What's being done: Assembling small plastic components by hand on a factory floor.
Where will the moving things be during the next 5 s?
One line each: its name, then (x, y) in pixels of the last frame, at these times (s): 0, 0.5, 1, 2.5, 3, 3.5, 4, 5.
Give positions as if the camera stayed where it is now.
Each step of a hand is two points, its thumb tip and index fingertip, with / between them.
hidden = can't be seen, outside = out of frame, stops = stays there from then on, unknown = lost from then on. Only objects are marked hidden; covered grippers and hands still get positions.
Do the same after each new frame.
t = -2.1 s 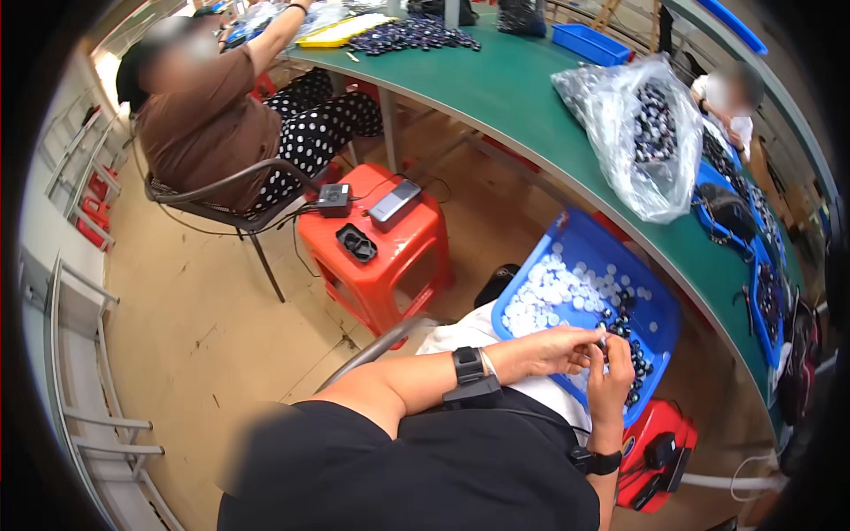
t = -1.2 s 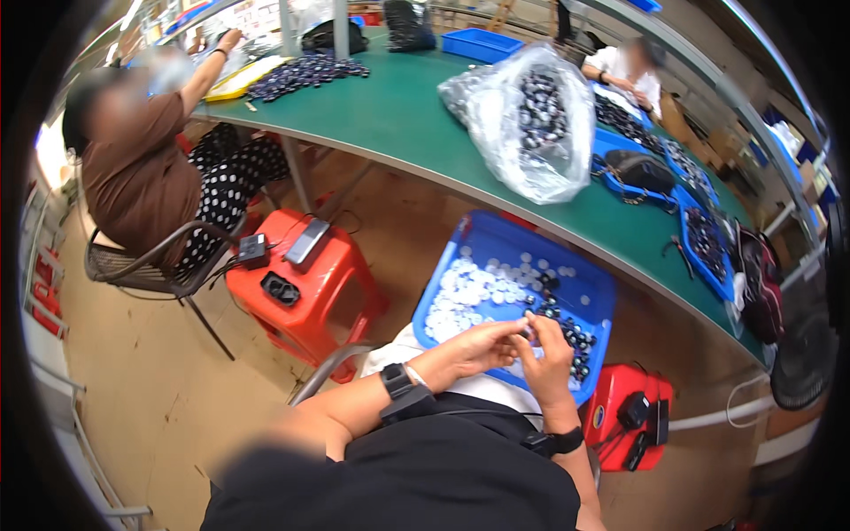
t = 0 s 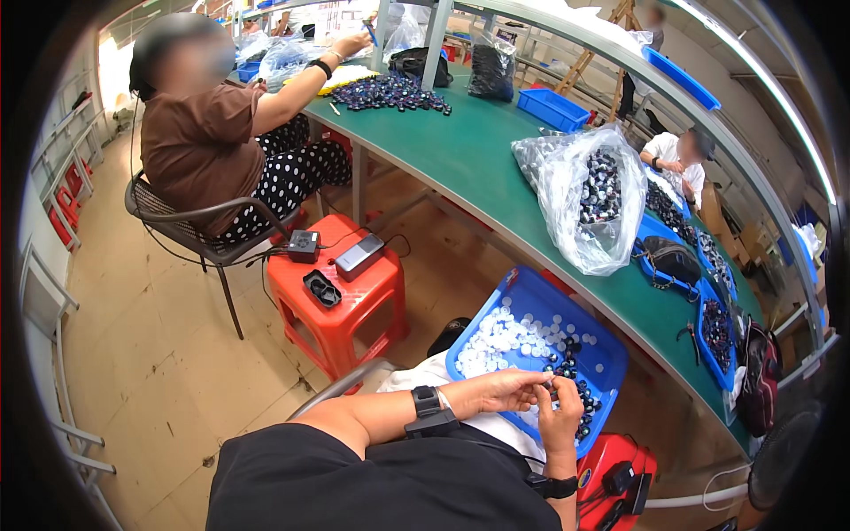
small black wired component: (549, 386) (548, 385) (549, 381) (556, 372) (554, 370) hidden hidden (550, 369)
left hand: (544, 375)/(550, 385) (544, 371)/(547, 384) (542, 368)/(550, 381) (499, 375)/(503, 373) (539, 382)/(543, 377) (549, 382)/(554, 377) (547, 379)/(548, 380) (539, 361)/(541, 360)
right hand: (539, 388)/(549, 383) (538, 388)/(549, 382) (545, 383)/(555, 375) (549, 372)/(549, 368) (555, 368)/(553, 369) (555, 376)/(552, 383) stops

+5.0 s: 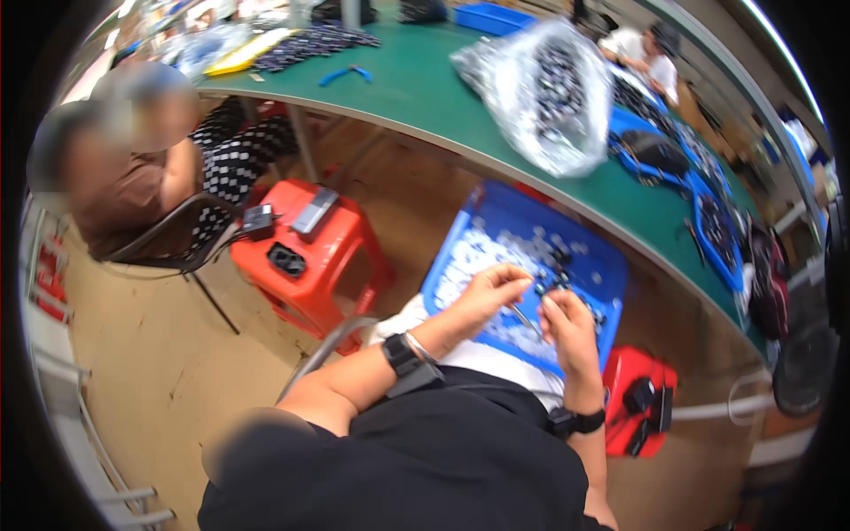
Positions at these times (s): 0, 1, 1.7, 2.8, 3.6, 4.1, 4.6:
small black wired component: (542, 291) (547, 301) hidden hidden hidden (571, 326) (568, 327)
round white plastic cap: (530, 279) (540, 291) (505, 184) (467, 115) (543, 309) stops
left hand: (527, 283)/(531, 282) (536, 294)/(540, 293) (494, 190)/(499, 185) (441, 112)/(458, 84) (538, 300)/(547, 302) stops
right hand: (548, 302)/(546, 302) (549, 309)/(550, 312) (565, 309)/(565, 311) (589, 308)/(590, 311) (561, 310)/(560, 311) (554, 312)/(557, 313) (552, 313)/(553, 315)

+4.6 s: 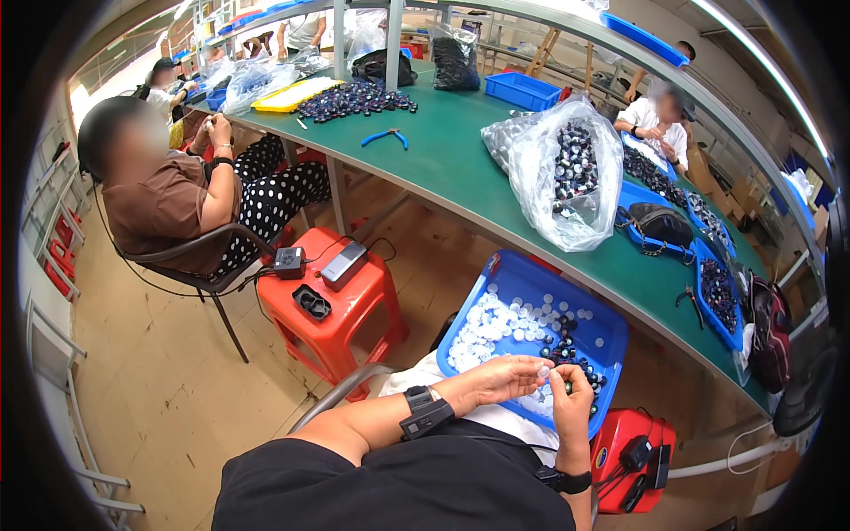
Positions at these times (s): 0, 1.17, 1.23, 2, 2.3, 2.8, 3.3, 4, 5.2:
left hand: (540, 364)/(550, 365) (538, 363)/(548, 364) (539, 364)/(549, 366) (529, 353)/(538, 354) (530, 355)/(539, 351) (530, 356)/(539, 351) (534, 364)/(541, 360) stops

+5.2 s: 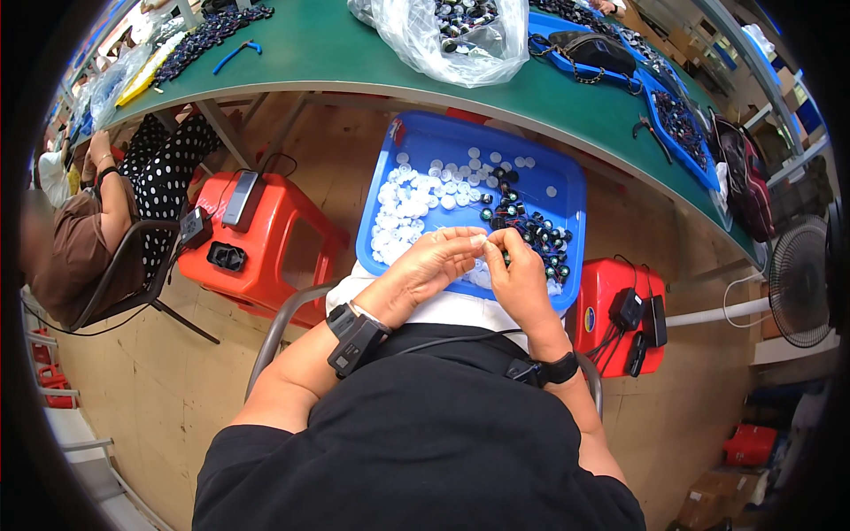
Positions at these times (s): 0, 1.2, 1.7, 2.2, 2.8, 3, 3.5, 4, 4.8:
small black wired component: (505, 255) (510, 252) hidden hidden (483, 239) (481, 240) (485, 247) (491, 238) (489, 241)
round white plastic cap: (482, 242) (484, 242) (467, 233) (472, 225) (486, 231) (485, 233) (483, 241) (501, 238) (495, 241)
left hand: (477, 238)/(483, 235) (483, 242)/(489, 238) (459, 238)/(462, 224) (474, 243)/(473, 214) (471, 234)/(481, 236) (466, 230)/(481, 240) (476, 238)/(484, 239) (491, 246)/(494, 237) (490, 248)/(495, 246)
right hand: (490, 245)/(494, 246) (491, 249)/(492, 248) (473, 236)/(477, 232) (479, 230)/(484, 236) (495, 226)/(506, 233) (496, 227)/(503, 230) (498, 234)/(501, 236) (507, 227)/(500, 237) (503, 233)/(502, 241)

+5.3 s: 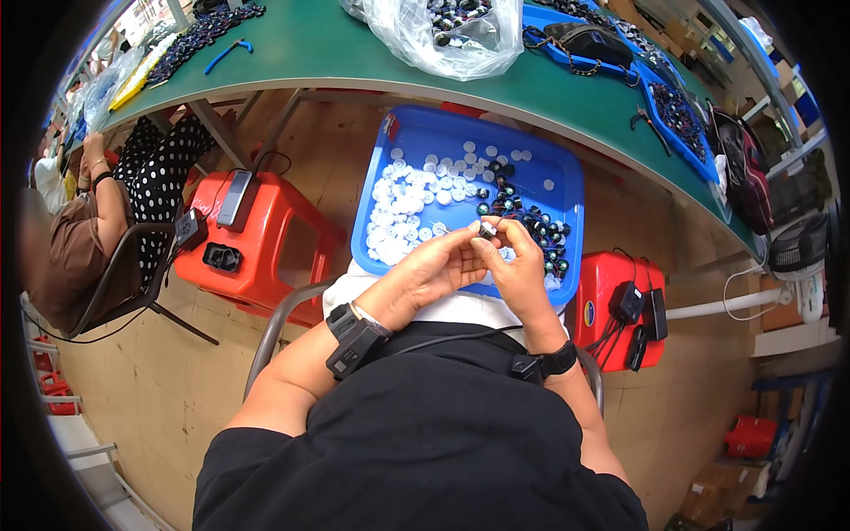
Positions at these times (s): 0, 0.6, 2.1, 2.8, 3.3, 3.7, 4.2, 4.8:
small black wired component: (487, 231) (490, 233) (513, 218) (514, 247) (512, 251) stops
round white plastic cap: (478, 227) (487, 225) (464, 198) (476, 233) (473, 232) (469, 233) (472, 239) (476, 231)
left hand: (472, 225)/(492, 234) (483, 221)/(497, 235) (466, 200)/(470, 189) (469, 222)/(484, 225) (464, 221)/(482, 223) (460, 210)/(482, 232) (466, 214)/(481, 236) (470, 220)/(478, 231)
right hand: (480, 239)/(487, 223) (484, 242)/(495, 230) (519, 217)/(511, 208) (494, 235)/(496, 236) (495, 242)/(497, 241) (492, 245)/(493, 244) (488, 245)/(488, 245) (487, 241)/(491, 238)

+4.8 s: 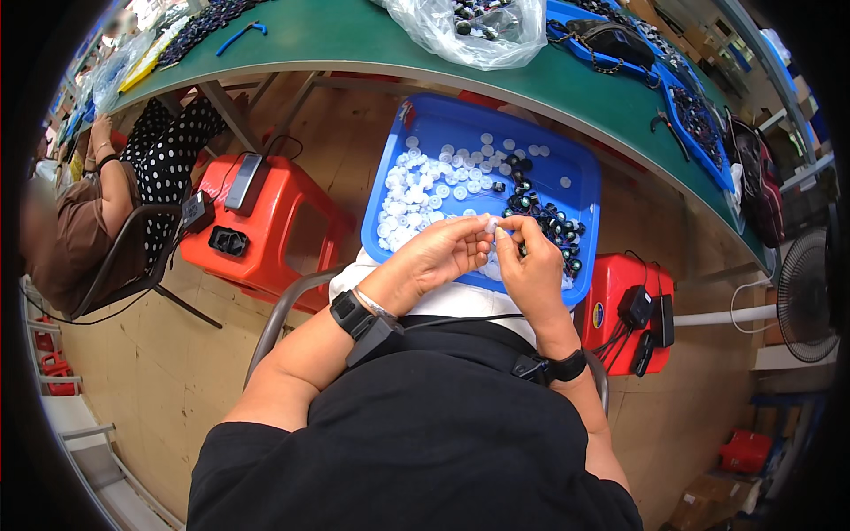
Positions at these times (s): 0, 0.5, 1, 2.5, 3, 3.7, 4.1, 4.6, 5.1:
small black wired component: (521, 246) (522, 244) (522, 242) (497, 243) (495, 237) stops
round white plastic cap: (491, 224) (494, 221) (492, 227) (492, 230) (503, 230) stops
left hand: (486, 213)/(494, 224) (485, 215)/(496, 224) (483, 215)/(492, 227) (497, 235)/(497, 229) stops
right hand: (502, 236)/(507, 233) (504, 238)/(509, 239) (503, 236)/(509, 237) (499, 235)/(502, 228) (509, 223)/(509, 226) (517, 221)/(510, 227) (510, 225)/(507, 232) stops

